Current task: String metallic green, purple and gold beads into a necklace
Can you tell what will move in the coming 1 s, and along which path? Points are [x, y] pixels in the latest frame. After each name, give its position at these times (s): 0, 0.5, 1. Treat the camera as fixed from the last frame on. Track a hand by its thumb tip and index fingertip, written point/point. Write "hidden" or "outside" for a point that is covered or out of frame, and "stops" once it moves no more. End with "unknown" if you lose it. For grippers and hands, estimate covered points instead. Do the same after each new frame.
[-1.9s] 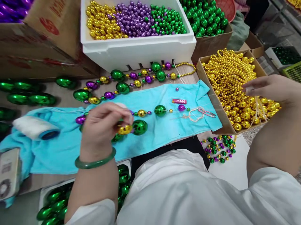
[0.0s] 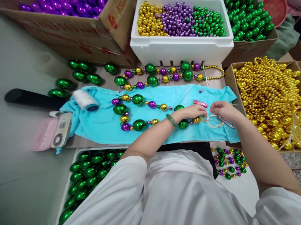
left hand: [207, 114]/[205, 119] [205, 113]/[204, 118] [199, 108]/[200, 111]
right hand: [211, 112]/[211, 112] [207, 112]/[204, 105] [204, 114]/[207, 116]

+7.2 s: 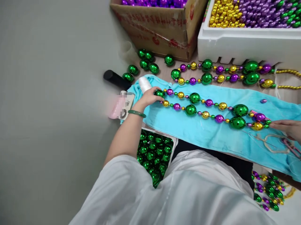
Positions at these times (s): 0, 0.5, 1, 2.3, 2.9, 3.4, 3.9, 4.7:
unfinished strand of large green, purple and gold beads: [205, 109] [205, 109] [199, 106] [205, 99] [210, 95] [214, 98] [199, 96] [240, 103]
left hand: [164, 100]/[162, 91] [163, 101]/[162, 92] [159, 94]/[156, 84] [232, 117]/[228, 117] [200, 108]/[197, 109] [211, 120]/[208, 123] [225, 127]/[222, 128] [263, 114]/[254, 112]

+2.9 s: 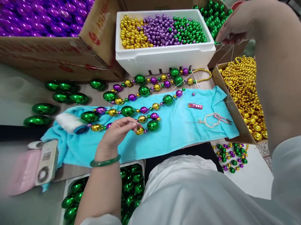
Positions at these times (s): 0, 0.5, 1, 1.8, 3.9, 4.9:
unfinished strand of large green, purple and gold beads: [128, 113] [128, 116] [127, 115] [130, 113] [134, 114] [138, 112]
strand of small gold beads: hidden hidden hidden hidden [245, 101] [229, 102]
left hand: [138, 125]/[138, 126] [159, 129]/[160, 132] [173, 129]/[173, 131] [170, 113]/[168, 113] [197, 108]/[196, 107] [202, 105]/[204, 107]
right hand: [217, 41]/[221, 45] [223, 34]/[225, 36] unknown

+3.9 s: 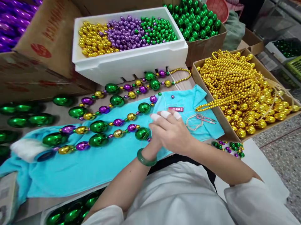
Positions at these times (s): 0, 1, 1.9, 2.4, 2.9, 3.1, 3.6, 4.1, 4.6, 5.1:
strand of small gold beads: [217, 102] [207, 103] [208, 108] [209, 112] [210, 110] [211, 109] [209, 111] [209, 112] [212, 109] [207, 104]
left hand: [171, 115]/[171, 114] [174, 112]/[178, 113] [183, 115]/[187, 117] [180, 114]/[184, 114] [205, 116]/[205, 121] [206, 116]/[206, 121] [200, 119]/[200, 124] [200, 115]/[201, 120] [198, 116]/[197, 120] [176, 115]/[177, 119]
right hand: [155, 128]/[148, 126] [201, 115]/[201, 114] [209, 114]/[205, 112] [203, 123]/[204, 122] [210, 123]/[208, 120] [211, 123]/[208, 119] [204, 123]/[203, 121] [205, 125]/[204, 122] [235, 100]/[235, 101] [286, 53]/[285, 48]

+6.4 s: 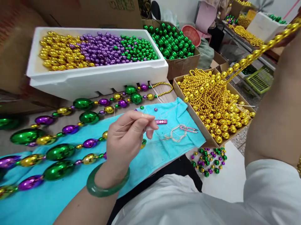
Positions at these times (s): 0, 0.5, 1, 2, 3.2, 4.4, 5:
unfinished strand of large green, purple and gold beads: [61, 160] [63, 163] [61, 167] [61, 167] [63, 164] stops
strand of small gold beads: hidden [177, 130] [169, 134] stops
pink thread snips with cord loop: [189, 129] [189, 129] [189, 129] [189, 129] [188, 130] [205, 131] [167, 153]
left hand: [148, 120]/[153, 121] [146, 137]/[148, 139] [153, 139]/[157, 139] [147, 141]/[140, 147] [132, 134]/[137, 132] [155, 140]/[155, 141] [158, 140]/[159, 140]

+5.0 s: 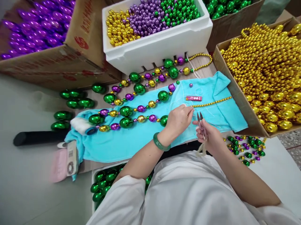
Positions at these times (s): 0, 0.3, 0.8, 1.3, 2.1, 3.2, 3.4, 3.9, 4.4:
pink thread snips with cord loop: [202, 124] [203, 122] [205, 122] [212, 118] [226, 112] stops
left hand: [193, 111]/[193, 112] [193, 114]/[193, 115] [195, 115]/[195, 116] [188, 110]/[190, 110] [177, 106]/[179, 107] [183, 110]/[186, 110] [185, 117]/[188, 117] [147, 120]/[149, 122] [120, 123]/[120, 123]
right hand: [203, 118]/[196, 124] [203, 115]/[196, 120] [203, 116]/[199, 120] [222, 109]/[225, 102] [192, 97]/[195, 99] [188, 109]/[189, 110] [188, 111]/[190, 112] [214, 98]/[215, 99] [206, 100]/[208, 100]

